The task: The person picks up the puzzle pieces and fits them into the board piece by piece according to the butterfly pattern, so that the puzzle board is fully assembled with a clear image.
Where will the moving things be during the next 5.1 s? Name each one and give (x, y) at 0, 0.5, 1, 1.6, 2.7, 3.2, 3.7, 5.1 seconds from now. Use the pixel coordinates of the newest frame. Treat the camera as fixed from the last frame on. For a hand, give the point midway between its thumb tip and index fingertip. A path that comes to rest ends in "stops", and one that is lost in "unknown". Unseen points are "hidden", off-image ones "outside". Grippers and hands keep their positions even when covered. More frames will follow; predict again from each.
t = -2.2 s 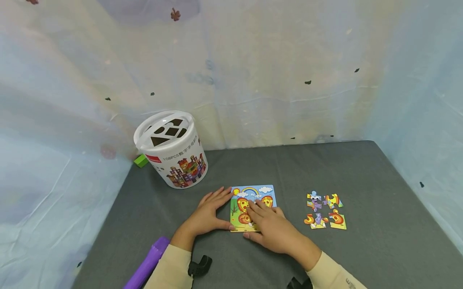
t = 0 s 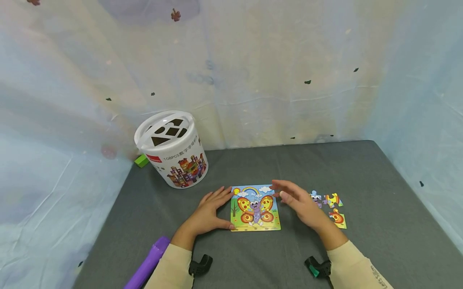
butterfly face puzzle piece: (317, 198) (317, 198) (317, 198) (316, 198) (327, 207) (321, 186) (300, 188) (256, 211)
right hand: (275, 188) (316, 170) (324, 179) (312, 197) (323, 196) (323, 181) (299, 184) (256, 206)

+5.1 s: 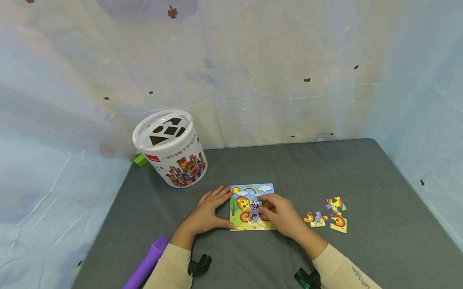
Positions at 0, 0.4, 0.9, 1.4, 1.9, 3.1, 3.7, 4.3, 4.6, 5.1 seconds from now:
right hand: (255, 205) (252, 204) (249, 211) (246, 220) (245, 222) (272, 202) (332, 180) (350, 181) (339, 194) (338, 205)

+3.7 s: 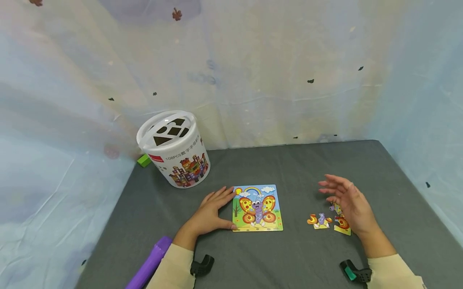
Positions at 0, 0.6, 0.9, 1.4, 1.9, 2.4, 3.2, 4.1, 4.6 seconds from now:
yellow upper wing puzzle piece: (336, 208) (336, 208) (336, 208) (341, 209) (342, 208) (340, 205) (341, 193) (283, 209) (272, 205)
right hand: (335, 181) (354, 183) (342, 195) (341, 207) (343, 207) (342, 206) (341, 196) (285, 207) (271, 201)

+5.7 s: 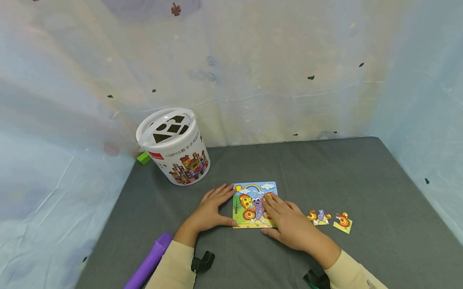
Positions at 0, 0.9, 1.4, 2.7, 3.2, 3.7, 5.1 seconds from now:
butterfly lower body puzzle piece: (319, 217) (319, 217) (319, 217) (319, 217) (318, 216) (301, 212) (255, 216)
right hand: (259, 217) (258, 214) (276, 197) (320, 214) (321, 214) (308, 210) (259, 214)

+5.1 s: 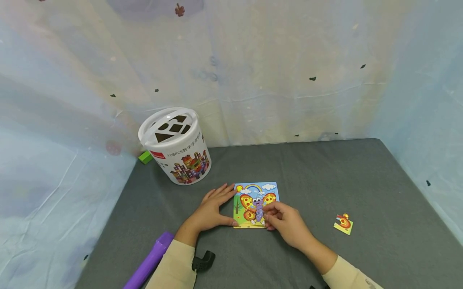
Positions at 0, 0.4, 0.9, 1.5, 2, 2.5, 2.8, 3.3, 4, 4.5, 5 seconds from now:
orange wing corner puzzle piece: (344, 224) (344, 224) (344, 224) (344, 224) (344, 224) (344, 224) (344, 224) (344, 224) (344, 224) (343, 225) (334, 216)
right hand: (260, 215) (261, 214) (249, 236) (249, 237) (263, 223) (308, 208) (337, 199) (343, 210) (342, 223) (341, 227) (332, 212)

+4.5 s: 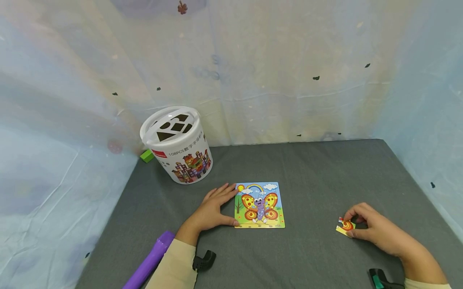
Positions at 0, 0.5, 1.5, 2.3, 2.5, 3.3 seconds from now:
orange wing corner puzzle piece: (346, 226) (337, 218) (282, 221) (273, 215) stops
right hand: (344, 228) (335, 213) (283, 219) (275, 210) (272, 214) (269, 229)

